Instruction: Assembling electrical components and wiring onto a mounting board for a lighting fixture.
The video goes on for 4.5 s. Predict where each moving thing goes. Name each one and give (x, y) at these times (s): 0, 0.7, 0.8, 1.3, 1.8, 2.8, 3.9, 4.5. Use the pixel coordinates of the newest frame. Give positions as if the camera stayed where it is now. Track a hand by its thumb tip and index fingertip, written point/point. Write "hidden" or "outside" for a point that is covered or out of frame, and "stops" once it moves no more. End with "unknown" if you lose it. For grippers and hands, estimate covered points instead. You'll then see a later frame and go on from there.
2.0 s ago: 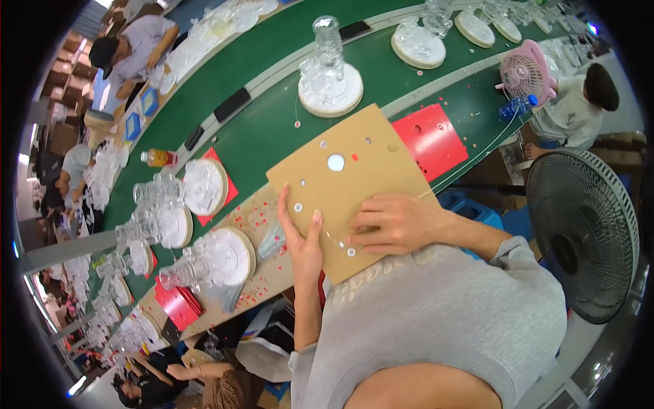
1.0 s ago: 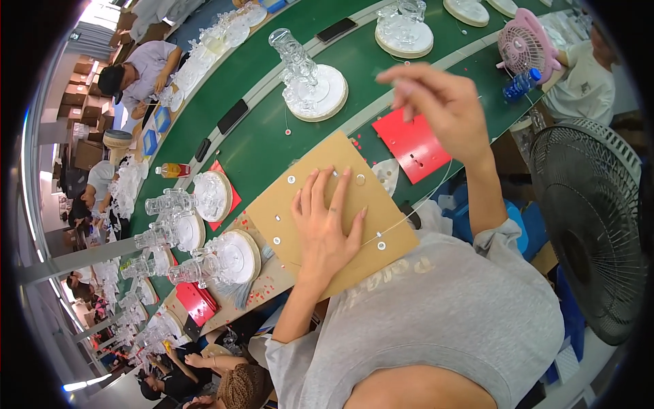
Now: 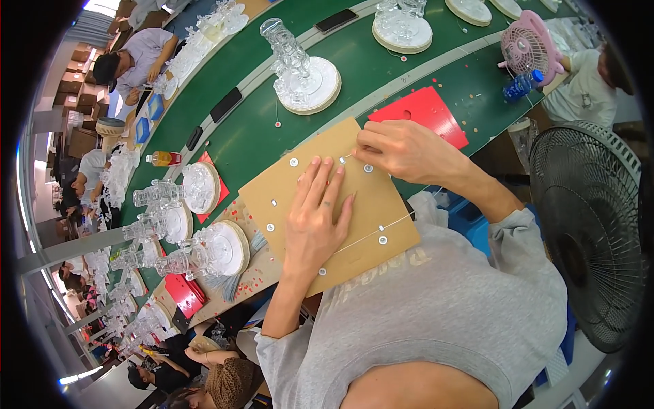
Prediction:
tan and red square mounting board: (332, 203) (333, 203) (332, 203) (336, 202) (334, 201) (336, 193) (336, 187) (311, 203)
thin silver wire: (411, 215) (415, 211) (411, 212) (403, 219) (403, 216) (406, 205) (389, 130) (378, 159)
right hand: (374, 160)/(364, 150) (376, 158)/(373, 149) (377, 160)/(364, 148) (380, 163)/(365, 151) (379, 160)/(370, 149) (384, 148)/(380, 139) (373, 184)/(369, 166) (313, 167)/(295, 167)

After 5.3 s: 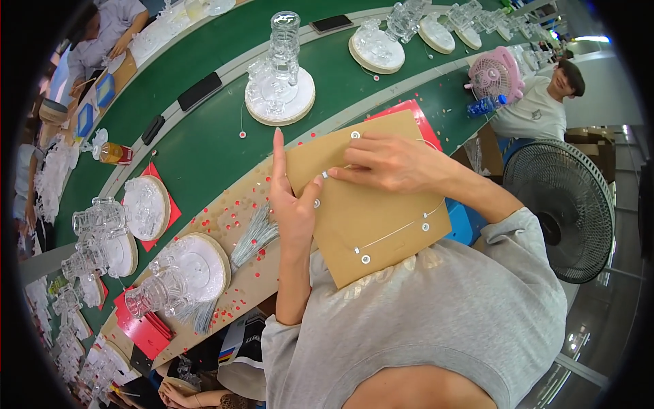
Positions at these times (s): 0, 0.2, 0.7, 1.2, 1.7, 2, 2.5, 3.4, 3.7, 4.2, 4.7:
tan and red square mounting board: (370, 198) (370, 198) (369, 200) (368, 200) (369, 194) (366, 189) (376, 182) (364, 178) (376, 187) (363, 188) (372, 206)
thin silver wire: (409, 224) (398, 230) (425, 215) (419, 223) (400, 227) (432, 173) (425, 170) (415, 163) (434, 196) (362, 243) (376, 256)
left hand: (318, 179)/(278, 131) (317, 177)/(278, 131) (315, 182)/(278, 134) (315, 183)/(274, 131) (312, 178)/(311, 157) (306, 170)/(308, 170) (300, 164)/(302, 166) (305, 171)/(301, 177) (332, 182)/(332, 187) (320, 161)/(320, 139) (334, 172)/(337, 169)
right hand: (361, 181)/(334, 170) (359, 184)/(329, 173) (354, 182)/(333, 170) (359, 179)/(338, 170) (387, 162)/(382, 140) (422, 194)/(431, 172) (420, 196)/(426, 172) (415, 200)/(414, 179) (357, 175)/(342, 130) (384, 167)/(391, 133) (376, 151)/(370, 146)

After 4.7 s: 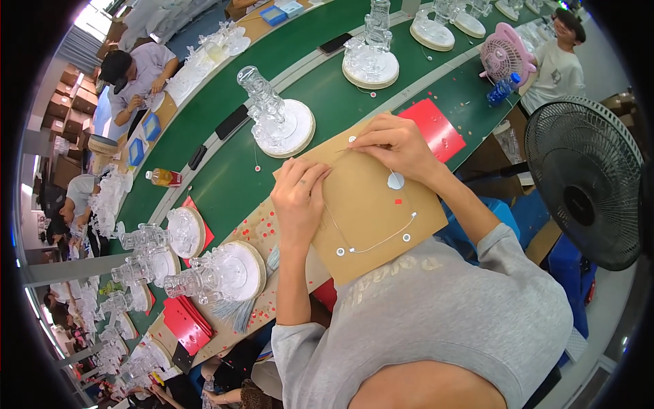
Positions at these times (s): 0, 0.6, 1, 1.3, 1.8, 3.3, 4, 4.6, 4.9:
thin silver wire: (373, 246) (373, 241) (369, 241) (372, 243) (372, 242) (360, 243) (369, 245) (373, 249) (358, 242)
left hand: (325, 171)/(325, 168) (330, 166)/(328, 157) (329, 165)/(330, 158) (332, 165)/(332, 159) (333, 158)/(331, 156) (328, 186)/(328, 177) (333, 182)/(328, 178) (338, 183)/(329, 174) (318, 170)/(313, 158)
right hand: (362, 147)/(353, 143) (361, 156)/(353, 153) (355, 158)/(348, 154) (350, 160)/(348, 154) (350, 157)/(348, 153) (336, 163)/(335, 160) (329, 169)/(333, 164) (332, 171)/(327, 166) (354, 177)/(351, 170)

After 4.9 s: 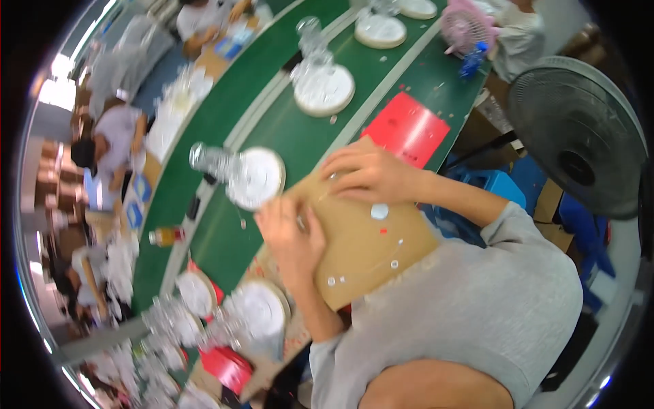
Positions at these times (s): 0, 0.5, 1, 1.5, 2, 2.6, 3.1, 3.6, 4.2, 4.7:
tan and red square mounting board: (358, 225) (356, 232) (354, 231) (354, 229) (359, 232) (364, 227) (363, 232) (376, 199) (358, 160) (264, 202)
thin silver wire: (363, 272) (369, 275) (369, 272) (369, 272) (375, 273) (375, 269) (374, 266) (377, 229) (377, 229) hidden
clear crystal lamp with round white base: (243, 174) (243, 174) (243, 174) (243, 174) (243, 174) (243, 174) (243, 174) (243, 174) (229, 202) (134, 272)
left hand: (307, 210)/(299, 201) (308, 211)/(306, 188) (309, 210)/(311, 189) (311, 209)/(312, 188) (312, 209)/(311, 184) (308, 208)/(298, 177) (314, 200)/(300, 174) (336, 176)/(318, 153) (217, 172)/(196, 185) (112, 289)/(101, 297)
right hand: (344, 208)/(339, 203) (335, 205)/(335, 195) (337, 198)/(334, 195) (341, 198)/(335, 196) (345, 194)/(336, 194) (330, 190)/(327, 188) (332, 181)/(316, 161) (449, 173)/(432, 162) (393, 178)/(380, 164) (254, 159)/(251, 156)

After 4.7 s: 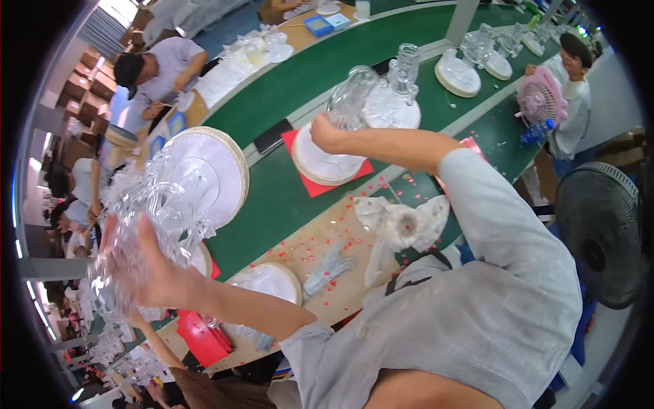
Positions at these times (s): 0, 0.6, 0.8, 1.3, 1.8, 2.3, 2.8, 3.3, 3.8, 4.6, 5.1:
tan and red square mounting board: (321, 182) (374, 219) stops
clear crystal lamp with round white base: (335, 138) (349, 172) stops
clear crystal lamp with round white base: (174, 204) (247, 283) (386, 248) (473, 226) (446, 228) (464, 209) (465, 220) stops
tan and red square mounting board: (472, 149) (472, 149) (472, 149) (472, 149) (472, 149) (472, 149) (472, 149) (472, 149) (476, 178) (531, 121) (415, 201)
left hand: (133, 215)/(111, 219) (168, 391)/(128, 353) (209, 346)/(192, 278) (406, 218)/(426, 216) (435, 279)/(426, 255) (405, 199)/(422, 188) (407, 250)/(405, 248) (423, 264)/(423, 267) (397, 255)/(404, 267) (392, 259)/(399, 271) (385, 273)/(398, 274)
right hand: (324, 136)/(321, 131) (323, 203)/(281, 232) (416, 201)/(385, 201) (514, 224)/(499, 217) (474, 199)/(469, 191) (463, 245)/(468, 247) (439, 266)/(441, 261) (454, 260)/(455, 238) (464, 198)/(482, 180) (551, 168)/(548, 162) (481, 198)/(474, 174)

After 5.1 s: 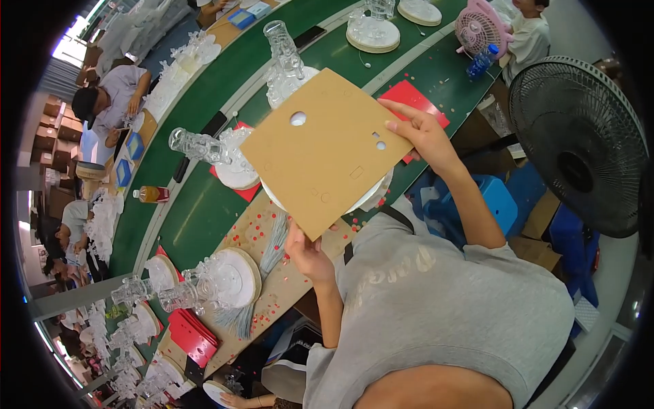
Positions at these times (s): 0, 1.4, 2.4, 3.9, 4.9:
tan and red square mounting board: (325, 151) (332, 167) (332, 166) (325, 164) (356, 153)
left hand: (295, 228)/(314, 228) (296, 188)/(264, 160) (283, 232)/(248, 216) (389, 176)/(356, 137) (364, 192)/(367, 160)
right hand: (388, 126)/(377, 104) (361, 137)/(344, 96) (360, 146)/(351, 107) (307, 206)/(308, 209) (374, 187)/(372, 189)

